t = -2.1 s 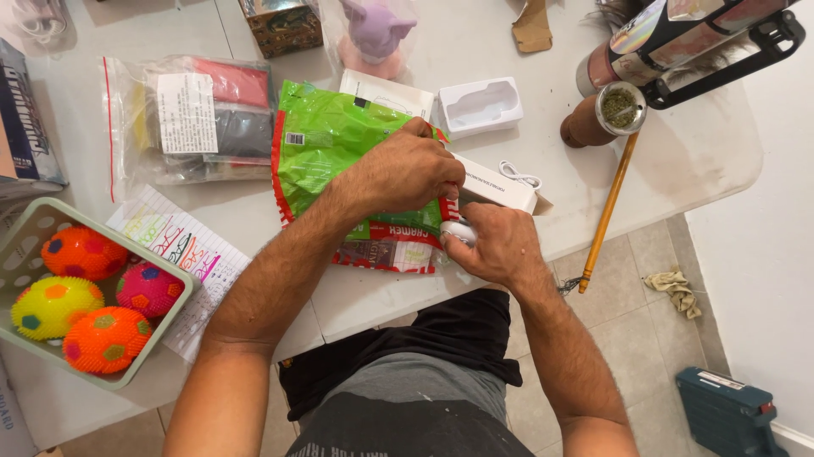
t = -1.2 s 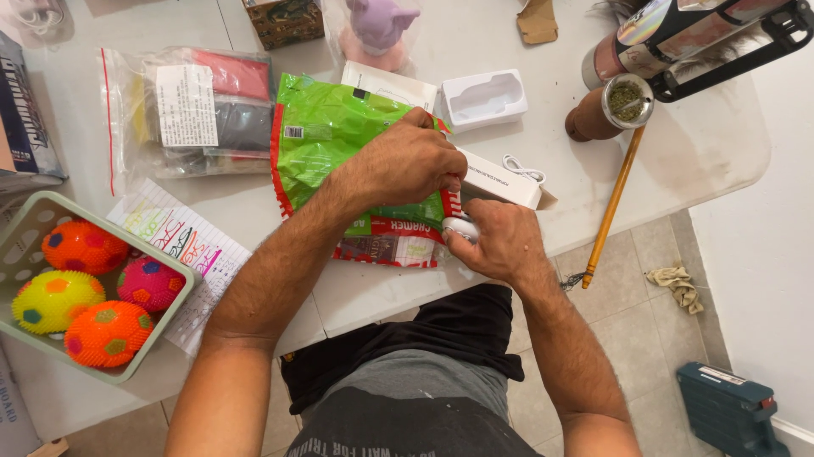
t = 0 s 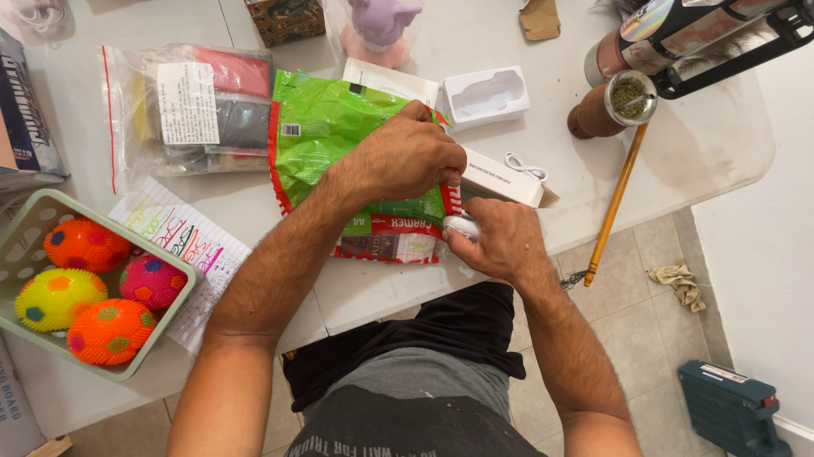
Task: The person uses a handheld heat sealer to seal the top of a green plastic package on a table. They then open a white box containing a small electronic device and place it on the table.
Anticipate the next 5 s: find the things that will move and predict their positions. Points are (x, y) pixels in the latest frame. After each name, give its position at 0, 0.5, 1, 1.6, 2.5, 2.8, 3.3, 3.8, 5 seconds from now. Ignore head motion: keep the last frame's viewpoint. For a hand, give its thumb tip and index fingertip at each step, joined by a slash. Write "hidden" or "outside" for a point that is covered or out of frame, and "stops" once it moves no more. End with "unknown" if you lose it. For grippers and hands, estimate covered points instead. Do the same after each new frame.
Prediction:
green plastic package: (355, 165) (353, 164) (353, 163) (354, 164) (353, 161) (355, 165) (353, 174) (357, 183) (370, 184)
white handheld heat sealer: (467, 228) (466, 229) (465, 228) (466, 230) (504, 216) (517, 203) (517, 203) (517, 203) (520, 211)
left hand: (458, 186)/(449, 177) (457, 183)/(449, 174) (454, 182)/(448, 172) (455, 183)/(449, 174) (451, 178)/(445, 169) (456, 184)/(448, 175) (452, 170)/(439, 161) (460, 172)/(442, 164) (394, 297)/(412, 256)
right hand: (446, 227)/(467, 216) (445, 227)/(466, 218) (443, 228)/(465, 218) (444, 229)/(465, 218) (491, 234)/(525, 203) (461, 224)/(471, 212) (467, 217)/(467, 228) (473, 217)/(468, 232) (524, 230)/(535, 219)

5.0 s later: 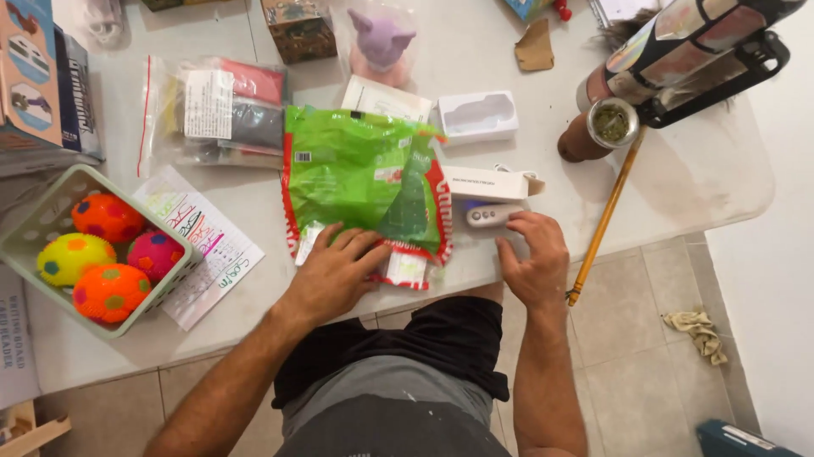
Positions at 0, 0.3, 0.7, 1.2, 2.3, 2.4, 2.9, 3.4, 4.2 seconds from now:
green plastic package: (364, 190) (337, 180) (326, 176) stops
white handheld heat sealer: (492, 217) (493, 224) (506, 241) (570, 253) (565, 227) (570, 224) (496, 154) (489, 153) (487, 156)
white cardboard product box: (486, 184) (486, 184) (486, 184) (487, 185) (473, 214) stops
white plastic insert tray: (477, 116) (477, 116) (477, 116) (477, 116) (503, 128) (503, 133) (488, 161) stops
coiled white cable: (506, 169) (506, 169) (506, 169) (506, 169) (506, 169) (506, 169) (520, 173) (535, 177) (498, 145)
left hand: (372, 293)/(390, 253) (347, 281)/(361, 250) (449, 275)/(453, 248) (448, 199)/(464, 162) (477, 118)/(497, 84) (467, 136)/(507, 93) (470, 182)/(479, 131) (465, 177)/(482, 141) (463, 179)/(490, 126)
right hand: (498, 237)/(506, 226) (493, 240)/(501, 211) (511, 252)/(515, 225) (570, 267)/(573, 237) (561, 226)/(567, 207) (579, 227)/(570, 204) (507, 167)/(507, 138) (548, 168)/(539, 160) (512, 145)/(507, 144)

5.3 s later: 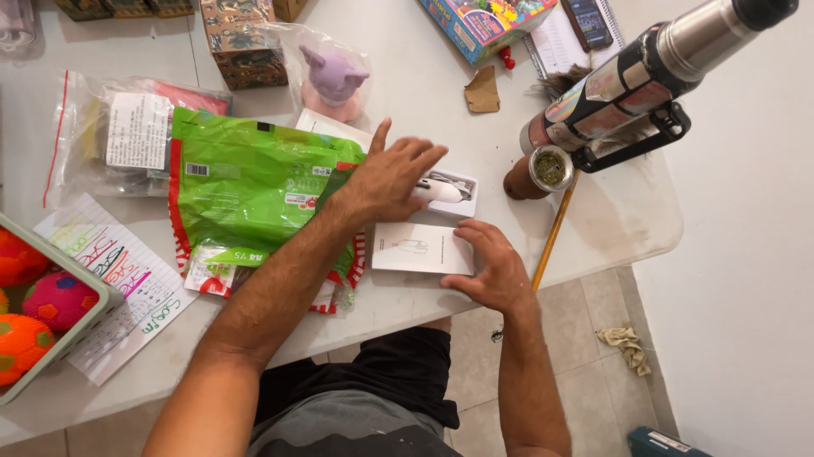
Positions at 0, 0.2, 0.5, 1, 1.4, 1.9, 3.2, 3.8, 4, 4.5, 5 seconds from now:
white handheld heat sealer: (440, 190) (440, 190) (441, 199) (493, 223) (518, 258) (531, 304) (510, 298) (509, 290) (517, 276) (509, 252) (511, 254)
white cardboard product box: (422, 249) (425, 247) (439, 261) (357, 228) (372, 290) (405, 284) (417, 268) (418, 266) (407, 244) (418, 199) (421, 212)
white plastic insert tray: (444, 194) (444, 194) (444, 198) (489, 223) (507, 256) (519, 307) (508, 296) (508, 290) (516, 275) (509, 252) (514, 256)
coiled white cable: (450, 183) (450, 183) (450, 187) (504, 208) (525, 237) (539, 285) (520, 290) (515, 279) (527, 267) (515, 242) (525, 254)
left hand: (423, 202)/(443, 152) (424, 255)/(425, 217) (401, 298)/(426, 240) (321, 276)/(371, 236) (331, 333)/(369, 291) (369, 309)/(394, 263) (464, 319)/(482, 258) (417, 305)/(474, 257) (417, 270)/(464, 253) (464, 243)/(468, 234) (438, 235)/(487, 188)
right hand: (443, 272)/(462, 230) (461, 226)/(476, 197) (447, 222)/(455, 174) (487, 259)/(497, 196) (506, 295)/(516, 220) (521, 339)/(517, 260) (491, 323)/(528, 279) (494, 316)/(518, 280) (502, 297)/(529, 262) (493, 279)/(524, 241) (471, 277)/(484, 275)

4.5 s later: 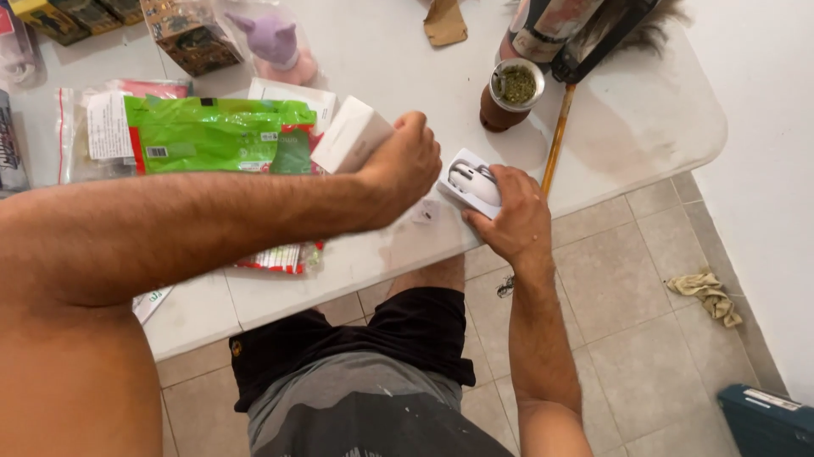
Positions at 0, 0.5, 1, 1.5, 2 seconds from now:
white handheld heat sealer: (474, 184) (477, 186) (483, 189) (492, 180) (470, 193)
white cardboard product box: (355, 140) (367, 155) stops
white plastic insert tray: (474, 184) (481, 187) (489, 194) (497, 181) (471, 195)
coiled white cable: (480, 171) (492, 183) (504, 190) (508, 171) hidden
small white paper leaflet: (425, 215) (433, 212) (459, 243) (486, 237) hidden
left hand: (405, 177)/(414, 168) (388, 175)/(430, 115) (475, 216)/(506, 167) (474, 208)/(499, 157) (455, 220)/(492, 165)
right hand: (463, 216)/(489, 168) (437, 216)/(452, 213) (471, 235)/(483, 224) (495, 232)/(501, 238) (497, 210)/(477, 186)

